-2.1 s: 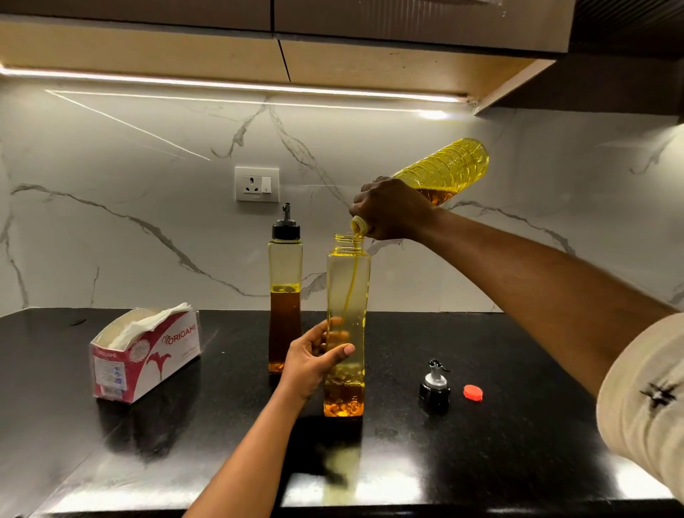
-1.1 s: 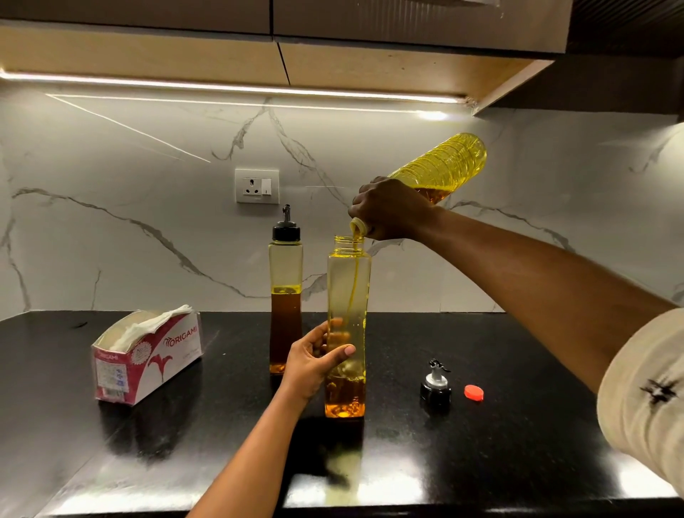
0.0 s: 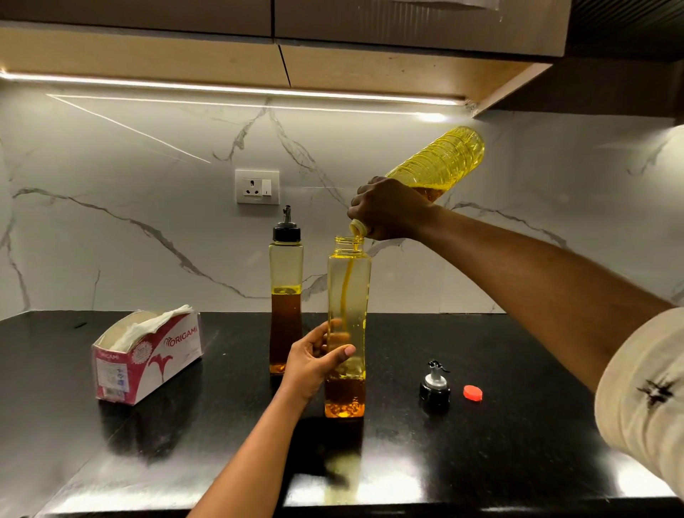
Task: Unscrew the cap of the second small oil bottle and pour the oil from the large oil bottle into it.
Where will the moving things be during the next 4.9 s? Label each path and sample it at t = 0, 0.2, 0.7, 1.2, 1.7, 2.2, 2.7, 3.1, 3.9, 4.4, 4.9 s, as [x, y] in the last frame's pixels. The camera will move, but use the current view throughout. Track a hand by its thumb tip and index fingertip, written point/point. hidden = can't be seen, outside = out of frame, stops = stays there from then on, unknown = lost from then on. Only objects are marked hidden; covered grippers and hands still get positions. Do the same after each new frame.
large yellow plastic oil bottle: [425, 174] [424, 173] [423, 172] [421, 168] [421, 169] [421, 166] [419, 166] stops

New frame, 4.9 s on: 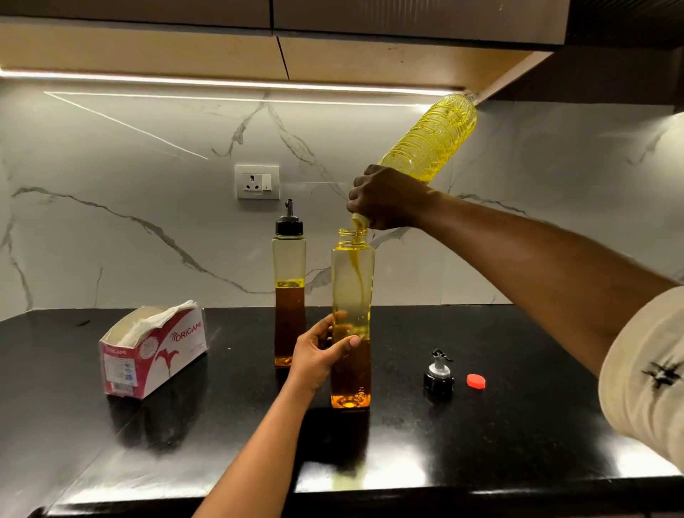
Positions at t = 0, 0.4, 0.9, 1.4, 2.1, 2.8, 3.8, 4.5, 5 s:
large yellow plastic oil bottle: [418, 154] [418, 153] [416, 152] [415, 151] [415, 151] [414, 150] [402, 150] [398, 146] [395, 141]
right hand: [370, 221]/[373, 216] [367, 217]/[371, 215] [364, 216]/[369, 214] [365, 217]/[369, 214] [366, 219]/[370, 216] [365, 217]/[371, 214] [359, 217]/[363, 216] [357, 216]/[360, 214] [357, 209]/[358, 209]

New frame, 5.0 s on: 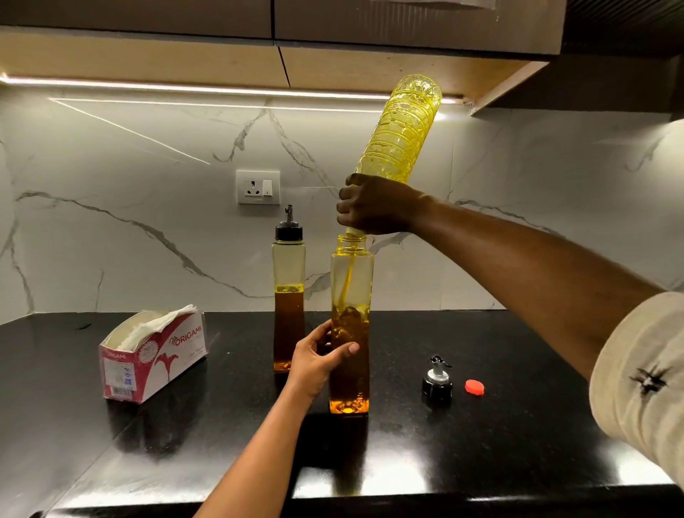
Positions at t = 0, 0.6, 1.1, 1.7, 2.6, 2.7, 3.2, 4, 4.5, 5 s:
large yellow plastic oil bottle: [393, 148] [389, 148] [385, 146] [381, 144] [381, 143] [381, 143] [389, 136] [392, 141] [387, 131] [397, 144]
right hand: [356, 215]/[357, 215] [359, 214]/[356, 215] [355, 212]/[354, 215] [355, 208]/[351, 213] [359, 208]/[355, 210] [356, 208]/[356, 212] [359, 201]/[357, 203] [353, 201]/[357, 205] [360, 194]/[356, 193] [361, 205]/[364, 205]

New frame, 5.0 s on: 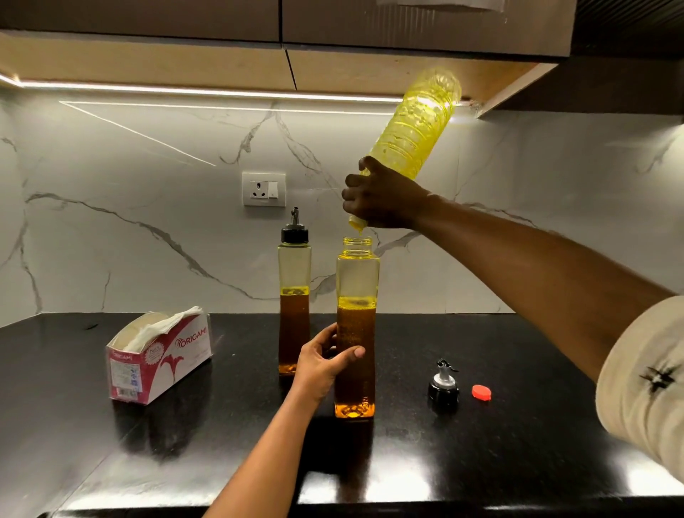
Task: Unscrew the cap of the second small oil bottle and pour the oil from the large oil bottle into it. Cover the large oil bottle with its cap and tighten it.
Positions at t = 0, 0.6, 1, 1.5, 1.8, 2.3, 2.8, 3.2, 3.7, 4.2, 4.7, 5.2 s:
large yellow plastic oil bottle: [404, 146] [461, 194] [464, 218] [457, 261] [444, 277] [421, 311] [416, 325] [419, 335] [420, 337] [417, 335] stops
small square clear oil bottle: [356, 331] [356, 330] [356, 330] [354, 322] [350, 314] [351, 312] [358, 312] stops
red bottle cap: [481, 392] [481, 392] [481, 392] [481, 392] [481, 392] [481, 392] [481, 392] [481, 392] [481, 392] [481, 386] [419, 229] [403, 240]
left hand: [367, 355]/[345, 328] [366, 354]/[341, 327] [368, 353]/[343, 329] [364, 344]/[342, 319] [354, 334]/[335, 309] [354, 335]/[328, 307] [350, 328]/[330, 306] [425, 370]/[378, 315] [430, 376]/[390, 334] [433, 380]/[384, 333] [429, 378]/[386, 333] [427, 377]/[388, 334]
right hand: [367, 208]/[371, 208] [380, 221]/[384, 217] [378, 228]/[383, 223] [393, 228]/[412, 224] [397, 216]/[420, 232] [388, 245]/[395, 252] [385, 257]/[387, 261] [387, 258]/[387, 266] [464, 352]/[461, 342] [471, 383]/[472, 378] [420, 236]/[405, 222] [409, 241]/[386, 234]

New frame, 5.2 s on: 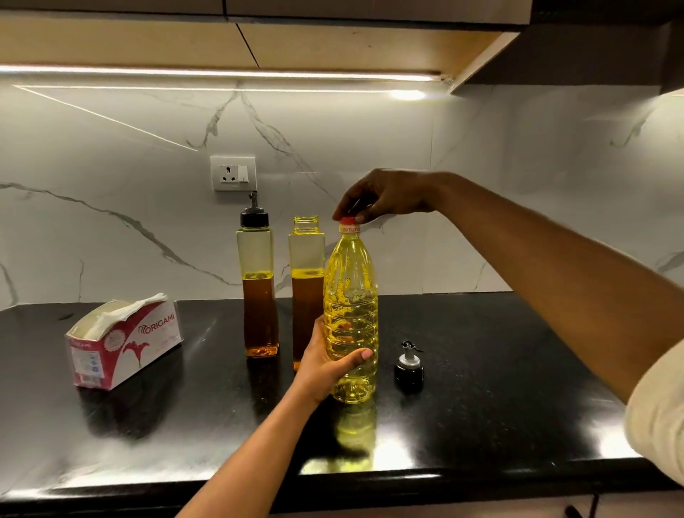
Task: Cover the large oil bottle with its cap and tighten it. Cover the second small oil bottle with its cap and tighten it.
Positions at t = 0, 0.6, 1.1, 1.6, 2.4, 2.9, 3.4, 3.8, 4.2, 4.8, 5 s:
large yellow plastic oil bottle: [351, 315] [351, 317] [352, 315] [357, 312] [382, 280] stops
small square clear oil bottle: [309, 295] [309, 295] [309, 295] [309, 295] [311, 294] [320, 299] [316, 309] stops
red bottle cap: [348, 220] [350, 223] [349, 222] [357, 221] [383, 215] stops
black pour-spout cap: [409, 370] [409, 370] [409, 370] [409, 370] [409, 370] [414, 346] [359, 201] [312, 204] [308, 211] stops
left hand: [376, 355]/[344, 315] [377, 353]/[343, 314] [380, 354]/[342, 313] [321, 315]/[308, 298] [326, 311]/[308, 295] [334, 323]/[317, 302] [331, 335]/[317, 314] [325, 339]/[317, 313] stops
right hand: [358, 221]/[336, 215] [336, 220]/[352, 218] [350, 228]/[362, 232] [350, 347]/[365, 298] [370, 304]/[391, 272] [401, 364]/[411, 332] [351, 211]/[350, 196] [323, 221]/[308, 203] [310, 222]/[302, 204] [309, 212]/[295, 203] [289, 211]/[319, 207]

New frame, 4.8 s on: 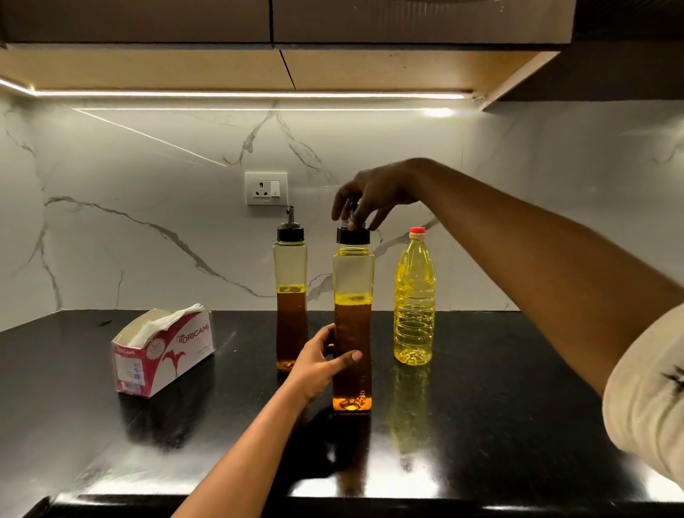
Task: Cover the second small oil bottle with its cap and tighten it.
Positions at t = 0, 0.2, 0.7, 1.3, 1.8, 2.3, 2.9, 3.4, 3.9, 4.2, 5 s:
right hand: [348, 228]/[335, 219] [329, 227]/[357, 223] [332, 230]/[351, 226] [329, 223]/[357, 221] [339, 217]/[355, 220] [345, 212]/[340, 214] [353, 214]/[342, 208] [330, 193]/[356, 212] [333, 216]/[356, 225] [347, 190]/[342, 203] [347, 203]/[343, 204]

